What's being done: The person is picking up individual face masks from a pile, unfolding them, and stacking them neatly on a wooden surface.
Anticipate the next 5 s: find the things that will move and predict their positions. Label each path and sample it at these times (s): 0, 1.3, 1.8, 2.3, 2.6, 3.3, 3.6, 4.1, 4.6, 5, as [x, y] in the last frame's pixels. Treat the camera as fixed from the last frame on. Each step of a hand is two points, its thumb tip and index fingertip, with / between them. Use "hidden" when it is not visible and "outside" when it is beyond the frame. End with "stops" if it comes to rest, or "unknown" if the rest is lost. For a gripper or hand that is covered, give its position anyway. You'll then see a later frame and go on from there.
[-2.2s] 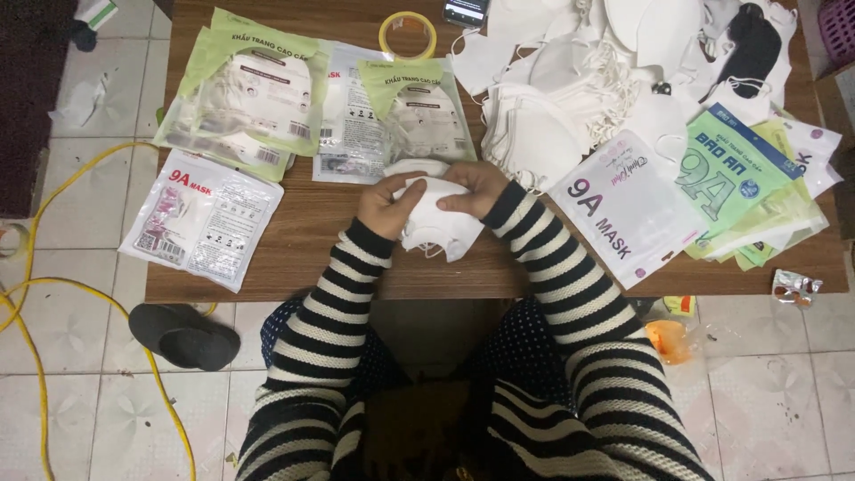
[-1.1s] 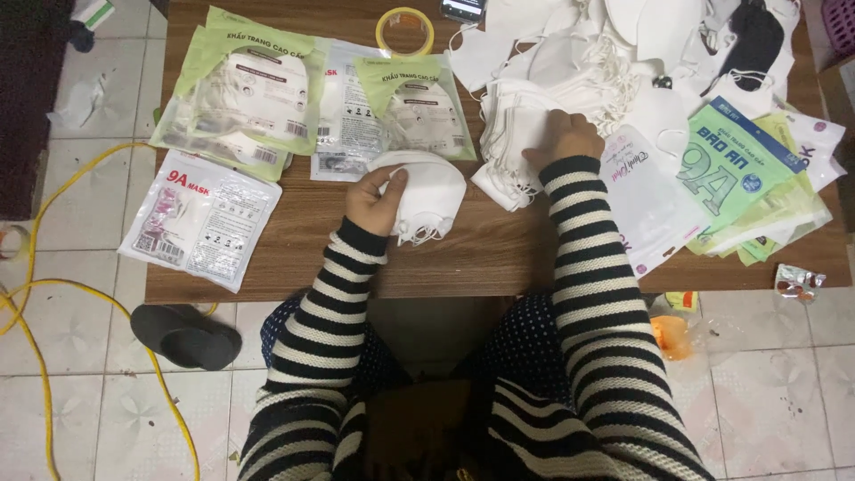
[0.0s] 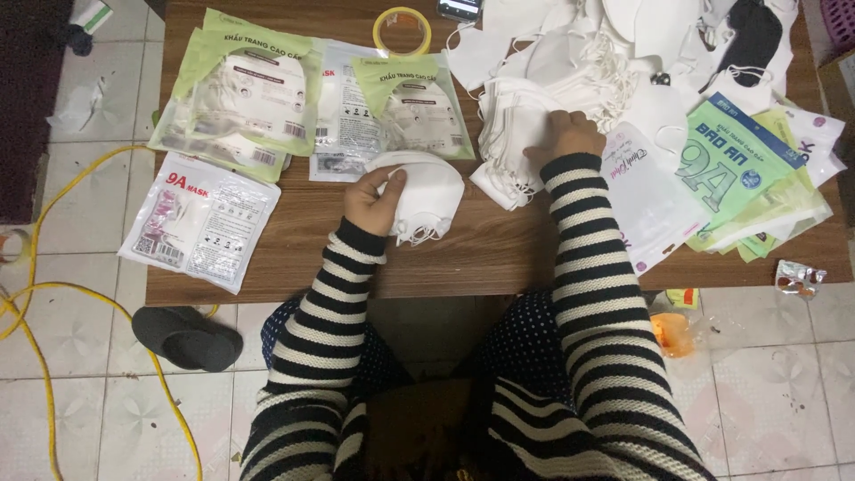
white folded face mask: [532, 134] [438, 214] [433, 211] hidden hidden hidden hidden hidden hidden hidden
white folded face mask: hidden [539, 135] [539, 135] [525, 129] [525, 130] [524, 131] [525, 129] [519, 127] [529, 128] [536, 135]
left hand: [401, 171]/[404, 168] [418, 179]/[421, 179] [411, 175]/[414, 175] [399, 169]/[404, 165] [400, 170]/[404, 166] [401, 173]/[405, 169] [401, 179]/[404, 173] [399, 178]/[399, 176] stops
right hand: [531, 151]/[554, 119] [435, 188]/[442, 180] [436, 184]/[443, 176] [521, 150]/[542, 112] [522, 152]/[544, 117] [520, 151]/[542, 119] [518, 155]/[541, 122] [521, 146]/[526, 131] [517, 145]/[528, 133] [519, 121]/[524, 116]

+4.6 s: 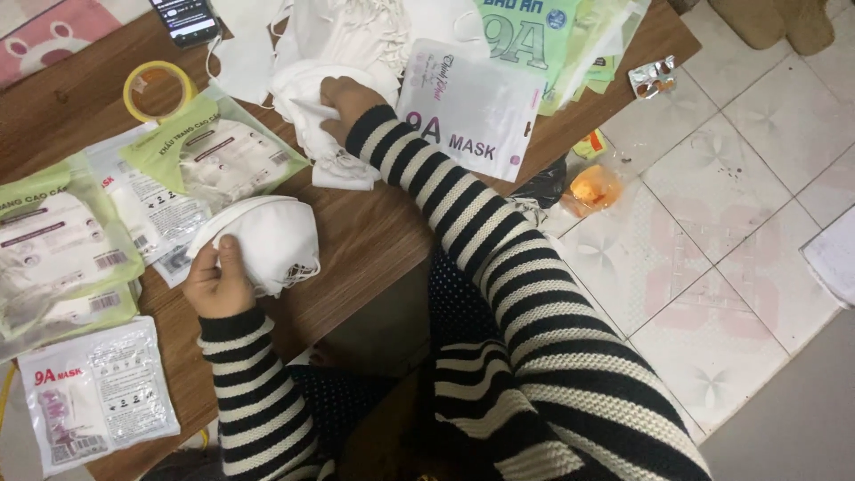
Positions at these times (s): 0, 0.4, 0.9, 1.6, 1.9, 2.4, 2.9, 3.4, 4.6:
stack of white face masks: [270, 242] [268, 242] [279, 241] [286, 238] [288, 239] [279, 232] stops
white folded face mask: [315, 110] [301, 126] [284, 228] [279, 246] [279, 248] hidden hidden hidden hidden
white folded face mask: hidden hidden hidden [329, 105] [329, 105] [319, 105] [319, 104] [322, 104] [308, 115]
left hand: [228, 241]/[231, 236] [227, 242]/[227, 237] [234, 232]/[234, 227] [239, 227]/[249, 224] [242, 227]/[251, 225] [240, 231]/[241, 221] stops
right hand: [333, 123]/[332, 106] [297, 111]/[298, 102] [265, 196]/[264, 187] [262, 211]/[272, 209] [261, 214]/[269, 213] [343, 127]/[332, 81] [343, 129]/[331, 68] [350, 129]/[335, 68] [325, 96]/[327, 91]

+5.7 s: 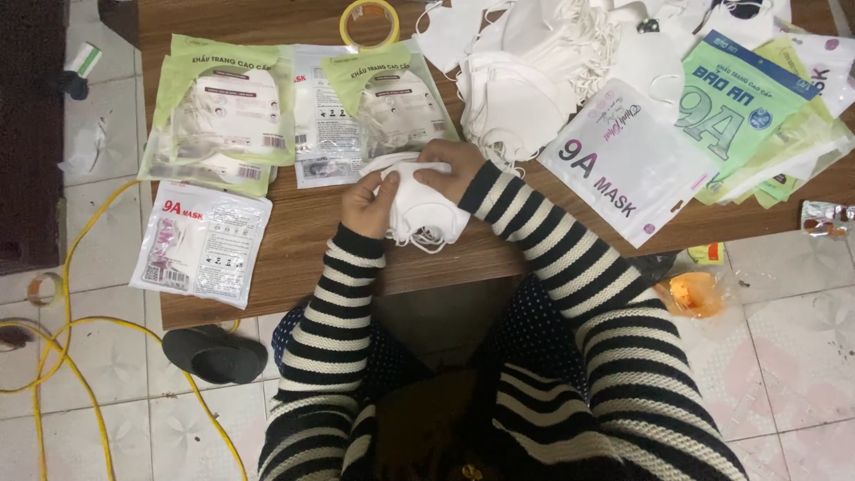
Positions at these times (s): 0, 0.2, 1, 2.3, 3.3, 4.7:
stack of white face masks: [419, 199] [419, 198] [418, 196] [422, 196] [403, 187] [412, 208]
white folded face mask: [521, 107] [521, 107] [503, 106] [436, 202] hidden hidden
left hand: [393, 173]/[399, 175] [392, 172]/[396, 171] [391, 177]/[393, 170] [389, 168]/[396, 166] [359, 166]/[362, 163] [365, 178]/[375, 167]
right hand: [415, 168]/[419, 165] [430, 150]/[432, 145] [506, 126]/[521, 93] [421, 172]/[427, 168] [435, 149]/[429, 132] [416, 217]/[420, 209]

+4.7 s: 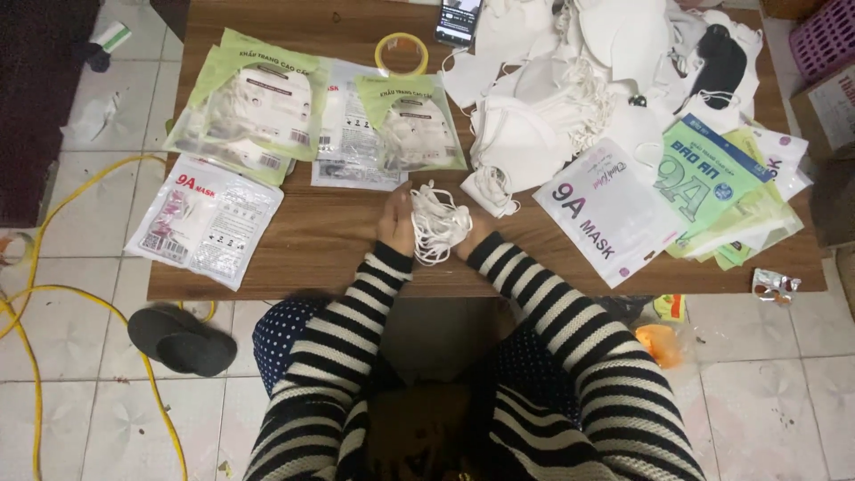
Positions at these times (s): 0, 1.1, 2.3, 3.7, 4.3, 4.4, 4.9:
stack of white face masks: [436, 222] [439, 224] [419, 240] [425, 241] stops
left hand: [403, 186]/[409, 180] [427, 214]/[411, 181] [400, 190]/[404, 195] stops
right hand: [435, 232]/[440, 226] [467, 213]/[473, 169] [437, 226]/[429, 216] [437, 235]/[437, 226] [441, 228]/[435, 200] [448, 224]/[434, 216] [437, 231]/[439, 230]

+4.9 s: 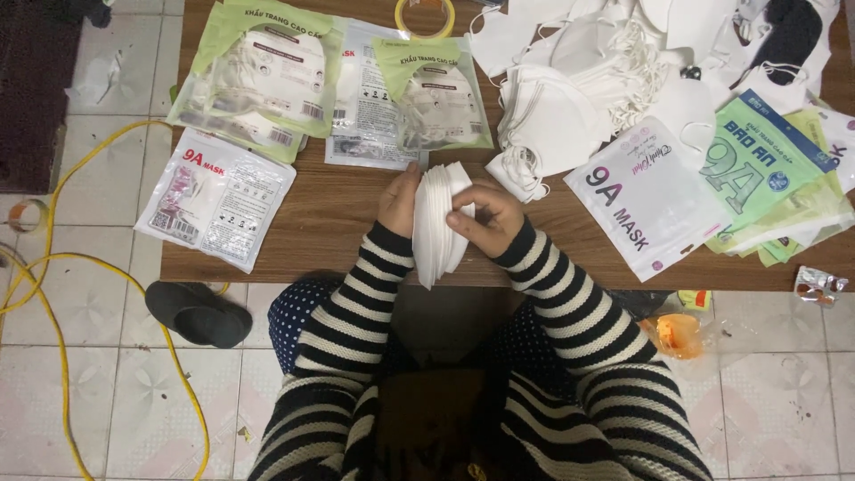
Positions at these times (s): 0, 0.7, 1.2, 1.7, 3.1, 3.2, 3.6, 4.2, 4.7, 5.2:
left hand: [415, 166]/[411, 161] [417, 166]/[414, 162] [416, 165]/[413, 162] [415, 168]/[418, 168] [416, 169]/[425, 168] [415, 166]/[427, 171] [418, 166]/[431, 180] [421, 170]/[431, 176] [423, 173]/[431, 173] [422, 166]/[432, 182]
right hand: [448, 217]/[450, 216] [458, 206]/[444, 195] [448, 213]/[446, 201] [462, 203]/[446, 199] [453, 210]/[449, 194] [449, 217]/[449, 195] [454, 209]/[449, 184] [453, 209]/[457, 168] [443, 216]/[442, 191] [450, 212]/[442, 192]

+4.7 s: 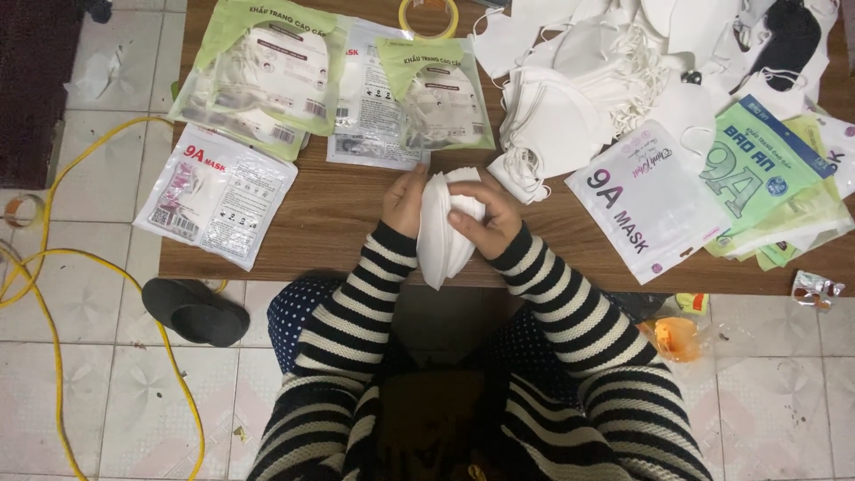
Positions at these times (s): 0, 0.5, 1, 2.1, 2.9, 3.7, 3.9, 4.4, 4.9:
stack of white face masks: [446, 224] [447, 224] [448, 223] [444, 187] [441, 216] [442, 236] [425, 223] [410, 212] [390, 216]
left hand: [424, 174]/[432, 174] [424, 167]/[433, 183] [422, 169]/[432, 185] [454, 207]/[428, 180] [444, 235]/[431, 200] [432, 229]/[429, 214] [429, 238]/[421, 224] [417, 230]/[409, 221] [399, 227]/[395, 226]
right hand: [445, 217]/[444, 191] [452, 213]/[444, 193] [460, 203]/[460, 161] [473, 199]/[488, 160] [448, 224]/[462, 211] [503, 227]/[509, 206] [633, 184]/[644, 169] [639, 228]/[706, 181] [647, 232]/[701, 201]

